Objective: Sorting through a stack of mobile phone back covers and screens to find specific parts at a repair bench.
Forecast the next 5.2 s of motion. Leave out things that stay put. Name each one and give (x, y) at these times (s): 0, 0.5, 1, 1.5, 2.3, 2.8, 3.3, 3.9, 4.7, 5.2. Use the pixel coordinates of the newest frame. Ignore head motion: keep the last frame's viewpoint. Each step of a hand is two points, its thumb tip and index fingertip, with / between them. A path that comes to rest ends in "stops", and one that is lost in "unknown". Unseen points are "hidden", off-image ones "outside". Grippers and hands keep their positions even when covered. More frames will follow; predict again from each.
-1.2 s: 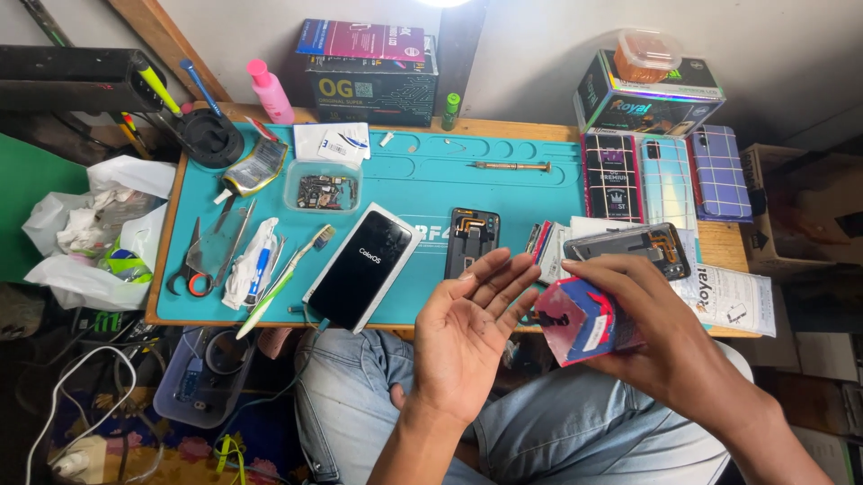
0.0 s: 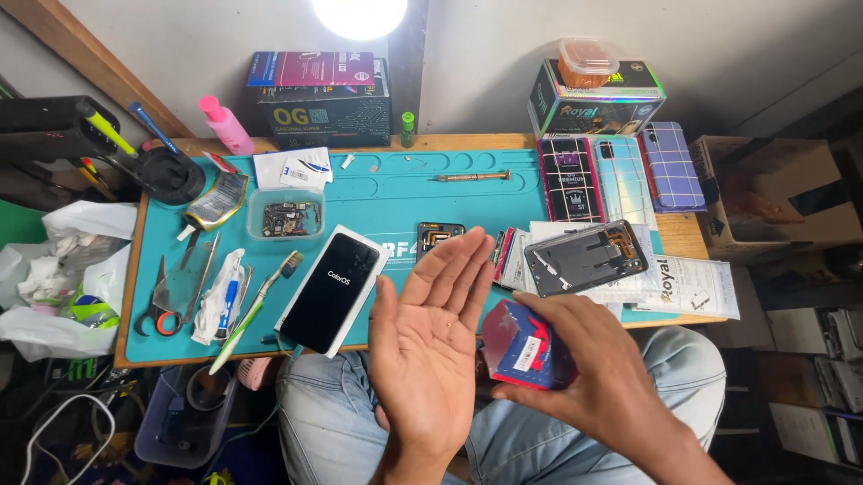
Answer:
red and blue bubble pouch: (526, 345) (511, 343) (566, 333) (474, 281) (424, 286) (610, 323) (761, 334) (720, 325) (663, 327) (617, 349)
black phone screen panel with orange flex cable: (585, 257) (585, 257) (585, 257) (585, 257) (595, 257) (640, 244) (620, 259) (620, 243) (571, 314) (565, 336)
left hand: (380, 282)/(462, 242) (480, 306)/(555, 225) (620, 354)/(533, 243) (440, 279)/(422, 270) (389, 286)/(375, 276) (600, 310)/(591, 335) (582, 306)/(586, 243) (579, 295)/(582, 262) (515, 355)/(529, 290) (535, 378)/(560, 307)
right hand: (494, 405)/(517, 296) (486, 392)/(511, 298) (564, 361)/(573, 288) (682, 254)/(685, 226) (665, 261)/(664, 264) (586, 372)/(634, 274) (721, 357)/(787, 306) (690, 354)/(745, 291) (643, 364)/(659, 278) (611, 392)/(605, 302)

